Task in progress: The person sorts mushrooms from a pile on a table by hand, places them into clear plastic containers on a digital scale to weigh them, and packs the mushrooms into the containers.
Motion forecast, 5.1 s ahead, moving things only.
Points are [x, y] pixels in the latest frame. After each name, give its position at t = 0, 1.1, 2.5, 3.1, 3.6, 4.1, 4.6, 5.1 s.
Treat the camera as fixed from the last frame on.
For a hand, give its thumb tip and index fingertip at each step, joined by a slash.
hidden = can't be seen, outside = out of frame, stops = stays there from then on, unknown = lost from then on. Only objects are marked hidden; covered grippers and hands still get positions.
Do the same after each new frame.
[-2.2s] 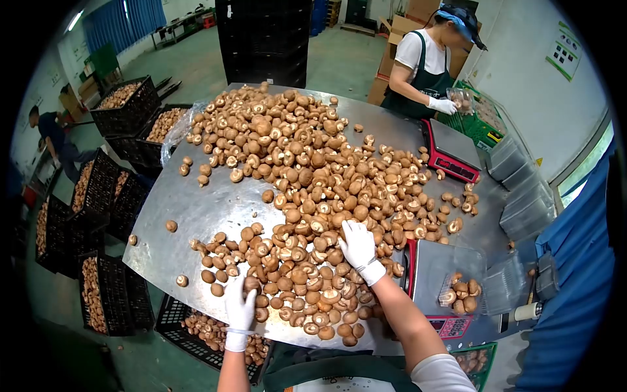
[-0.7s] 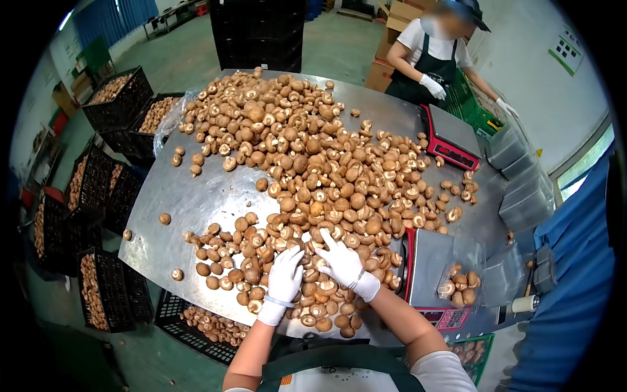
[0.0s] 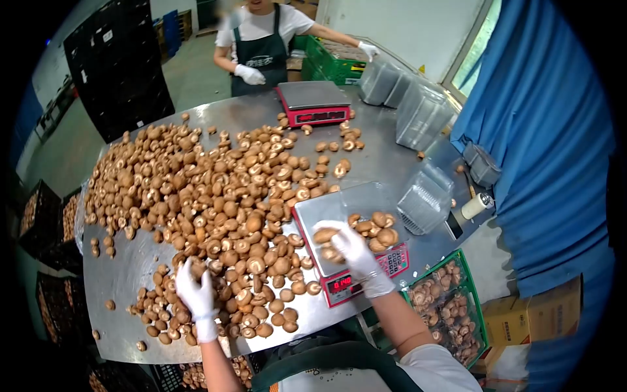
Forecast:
clear plastic clamshell container: [370, 225] [370, 225] [370, 225] [370, 225] [368, 228] [371, 226] [442, 324] [435, 322]
handful of brown mushrooms: [328, 244] [385, 233] [370, 232] [370, 232] [370, 232] hidden hidden hidden
brown mushroom: hidden [369, 239] [325, 257] hidden hidden hidden hidden hidden
left hand: [205, 275]/[189, 261] [370, 250]/[369, 232] [314, 242]/[321, 237] [333, 245]/[333, 229] [342, 256]/[335, 246] [361, 257]/[357, 253] [404, 275]/[408, 266] [370, 285]/[369, 273]
right hand: [330, 237]/[319, 229] [401, 226]/[405, 206] [417, 220]/[412, 210] [414, 208]/[411, 198] [399, 219]/[402, 203] [410, 239]/[406, 241] [464, 323]/[462, 323] [445, 219]/[447, 211]

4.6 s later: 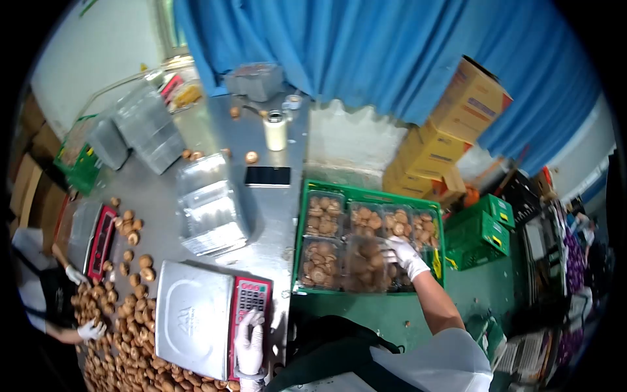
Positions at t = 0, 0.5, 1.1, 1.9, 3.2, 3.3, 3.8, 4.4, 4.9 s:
clear plastic clamshell container: hidden hidden [165, 187] [198, 303] stops
left hand: [259, 326]/[255, 312] [248, 364]/[238, 354] outside outside outside outside outside outside outside
right hand: [387, 239]/[385, 241] [234, 224]/[228, 213] [184, 213]/[190, 218] outside outside outside outside outside outside

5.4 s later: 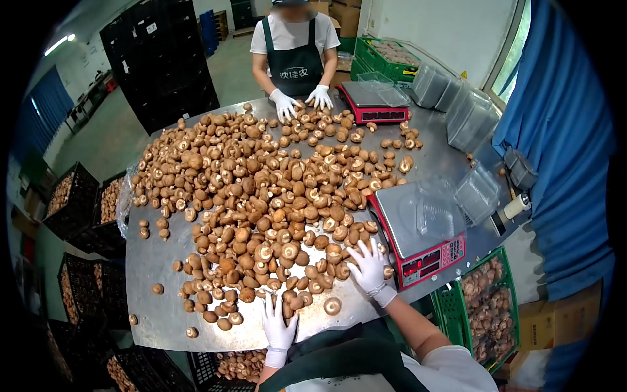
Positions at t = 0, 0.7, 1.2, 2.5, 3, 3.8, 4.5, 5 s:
handful of brown mushrooms: hidden [329, 295] [329, 295] [323, 308] [335, 298] [348, 274] [438, 215] [441, 218]
left hand: [297, 317]/[279, 298] [291, 317]/[269, 300] [300, 309]/[290, 293] [276, 313]/[280, 305] [287, 311]/[290, 298] [344, 282]/[328, 268] [387, 253]/[379, 236] [312, 293]/[301, 279]
right hand: [348, 267]/[349, 249] [348, 275]/[344, 262] [328, 289]/[329, 273] [327, 327]/[320, 307] [348, 282]/[327, 288] [362, 269]/[348, 262] [444, 215]/[443, 196] [332, 281]/[328, 268]

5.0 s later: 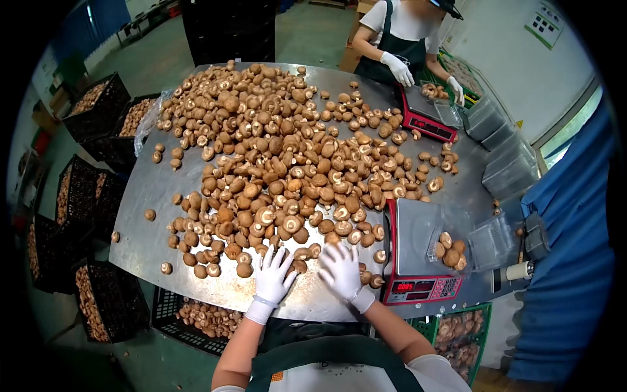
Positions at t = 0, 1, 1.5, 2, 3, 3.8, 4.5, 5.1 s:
small bunch of brown mushrooms: [306, 257] [317, 273] [268, 292] [283, 316] hidden hidden hidden hidden
handful of brown mushrooms: hidden hidden hidden hidden [291, 219] [274, 257] [310, 267] [305, 271]
left hand: [297, 274]/[292, 255] [322, 285]/[322, 258] [259, 276]/[276, 280] [279, 310]/[288, 293] [246, 287]/[235, 270] [263, 265]/[250, 246] [245, 250]/[238, 233] [258, 226]/[249, 210]
right hand: [322, 270]/[323, 255] [320, 274]/[321, 273] [351, 284]/[356, 276] [296, 311]/[294, 290] [287, 234]/[284, 213] [288, 248]/[262, 250] [327, 249]/[296, 247] [321, 248]/[290, 253]

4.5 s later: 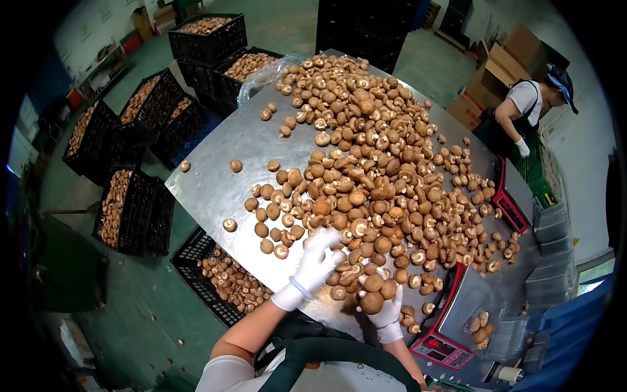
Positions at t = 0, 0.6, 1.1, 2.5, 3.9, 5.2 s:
handful of brown mushrooms: [376, 292] [369, 294] [382, 300] [483, 328] stops
left hand: [335, 253]/[337, 235] [349, 234]/[349, 215] [362, 240]/[369, 225] [490, 323]/[495, 307] [275, 292]/[279, 282] [462, 324]/[469, 310]
right hand: [404, 285]/[376, 270] [399, 282]/[367, 273] [411, 292]/[384, 279] [493, 348]/[511, 336] [400, 316]/[401, 302] [509, 328]/[511, 323]

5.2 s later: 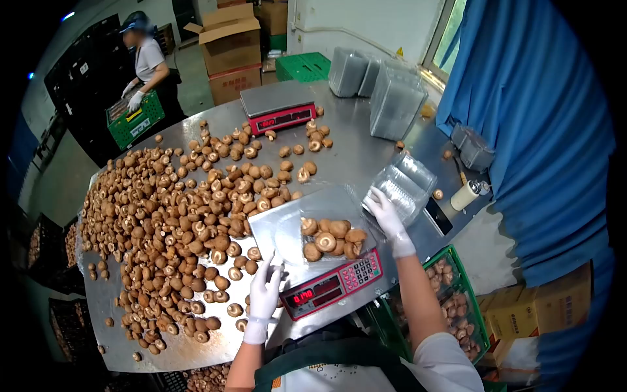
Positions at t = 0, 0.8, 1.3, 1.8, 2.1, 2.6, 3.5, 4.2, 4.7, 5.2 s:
clear plastic clamshell container: [331, 235] [329, 236] [453, 281] [443, 351] hidden hidden hidden hidden hidden hidden
clear plastic clamshell container: hidden hidden hidden hidden [404, 196] [394, 195] [332, 230] stops
pair of brown mushrooms: hidden hidden hidden hidden hidden hidden hidden [166, 296] [170, 296] [171, 311]
left hand: [277, 272]/[272, 254] [310, 271]/[309, 263] [386, 294]/[391, 288] [376, 285]/[380, 282] [329, 296]/[330, 288] [279, 338]/[278, 331] [193, 333]/[185, 319] [171, 327]/[163, 318] [157, 300]/[162, 295] [169, 317]/[162, 307]
right hand: [366, 200]/[370, 191] [371, 245]/[365, 250] [470, 292]/[469, 292] [470, 332]/[472, 332] [449, 230]/[452, 216] [408, 199]/[414, 205] [215, 324]/[209, 313] [170, 289]/[165, 281] [174, 297]/[173, 288] [174, 319]/[169, 300]

